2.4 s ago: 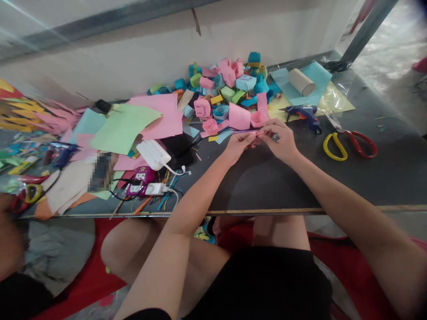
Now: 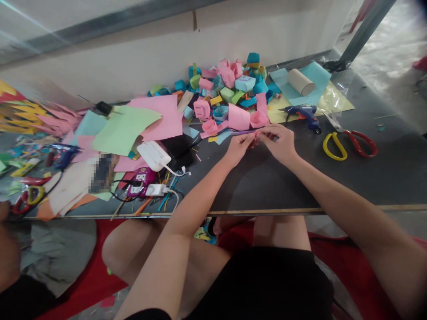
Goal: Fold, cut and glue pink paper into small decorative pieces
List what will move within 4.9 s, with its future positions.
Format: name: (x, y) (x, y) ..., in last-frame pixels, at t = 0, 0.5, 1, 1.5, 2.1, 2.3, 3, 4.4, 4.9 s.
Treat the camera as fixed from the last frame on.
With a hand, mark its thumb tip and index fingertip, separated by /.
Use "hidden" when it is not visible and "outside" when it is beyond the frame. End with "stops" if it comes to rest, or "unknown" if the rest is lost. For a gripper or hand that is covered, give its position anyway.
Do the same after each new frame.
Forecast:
left hand: (255, 132)/(258, 142) (256, 134)/(258, 131) (257, 136)/(260, 132) (257, 136)/(259, 132) (258, 136)/(260, 139) (258, 136)/(260, 140) (256, 135)/(257, 135) stops

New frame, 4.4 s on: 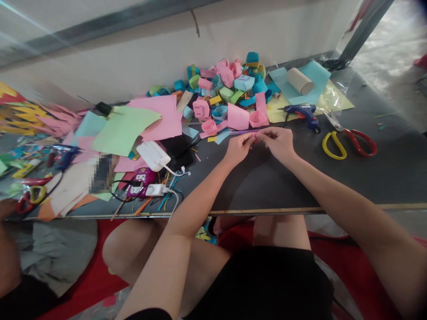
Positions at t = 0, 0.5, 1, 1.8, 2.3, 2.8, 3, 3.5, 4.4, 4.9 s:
left hand: (257, 135)/(259, 137) (256, 134)/(259, 135) (255, 134)/(258, 135) (256, 135)/(258, 138) (256, 134)/(257, 138) (255, 134)/(253, 144) (256, 133)/(254, 143) (255, 136)/(254, 138) (257, 139)/(257, 140) (257, 139)/(257, 146)
right hand: (254, 133)/(256, 135) (254, 133)/(257, 135) (254, 133)/(257, 136) (253, 134)/(256, 138) (250, 136)/(256, 141) (250, 136)/(256, 142) (250, 135)/(256, 141) (255, 135)/(258, 138) (251, 142)/(256, 142) (253, 141)/(257, 143)

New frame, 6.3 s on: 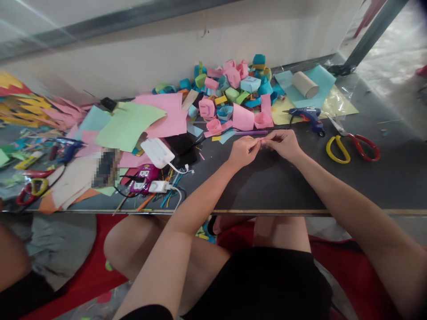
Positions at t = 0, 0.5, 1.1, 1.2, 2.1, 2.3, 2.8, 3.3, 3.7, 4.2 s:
left hand: (261, 141)/(260, 148) (262, 141)/(262, 146) (265, 140)/(262, 146) (265, 140)/(263, 145) (260, 141)/(258, 148) (260, 140)/(258, 147) (262, 139)/(259, 145) (261, 137)/(260, 138) (260, 140)/(263, 133) (263, 138)/(259, 133)
right hand: (258, 142)/(263, 143) (257, 139)/(264, 142) (256, 138)/(263, 142) (257, 137)/(263, 142) (254, 137)/(261, 144) (254, 137)/(261, 141) (254, 135)/(261, 141) (255, 135)/(259, 137) (256, 135)/(261, 141) (293, 118)/(301, 109)

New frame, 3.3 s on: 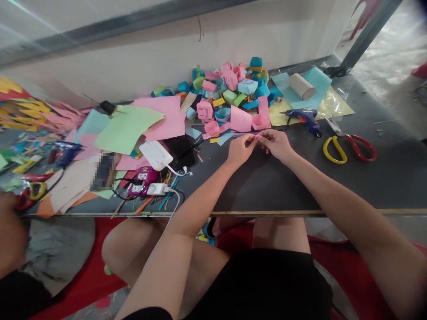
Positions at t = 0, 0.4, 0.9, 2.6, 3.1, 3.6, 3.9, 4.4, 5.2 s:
blue hot glue gun: (306, 117) (306, 117) (300, 115) hidden hidden (290, 109) (285, 112) stops
right hand: (252, 137)/(257, 139) (253, 136)/(258, 142) (290, 119)/(297, 110) unknown

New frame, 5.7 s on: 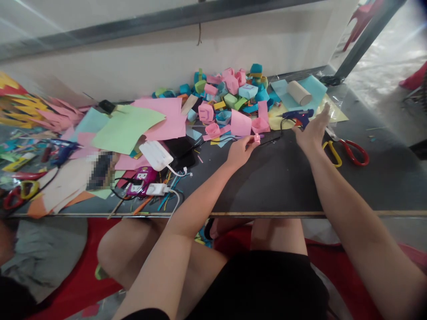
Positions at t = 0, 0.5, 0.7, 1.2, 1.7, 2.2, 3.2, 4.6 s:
small pink paper basket: (259, 126) (264, 127) (266, 130) (275, 124) (283, 129) (276, 132) (265, 138) (261, 143)
right hand: (290, 121)/(302, 109) (267, 138)/(262, 125) (269, 136)/(264, 132) (277, 126)/(270, 128) (287, 117)/(275, 121) (283, 115)/(270, 126) (268, 123)/(260, 133) (262, 127)/(255, 137)

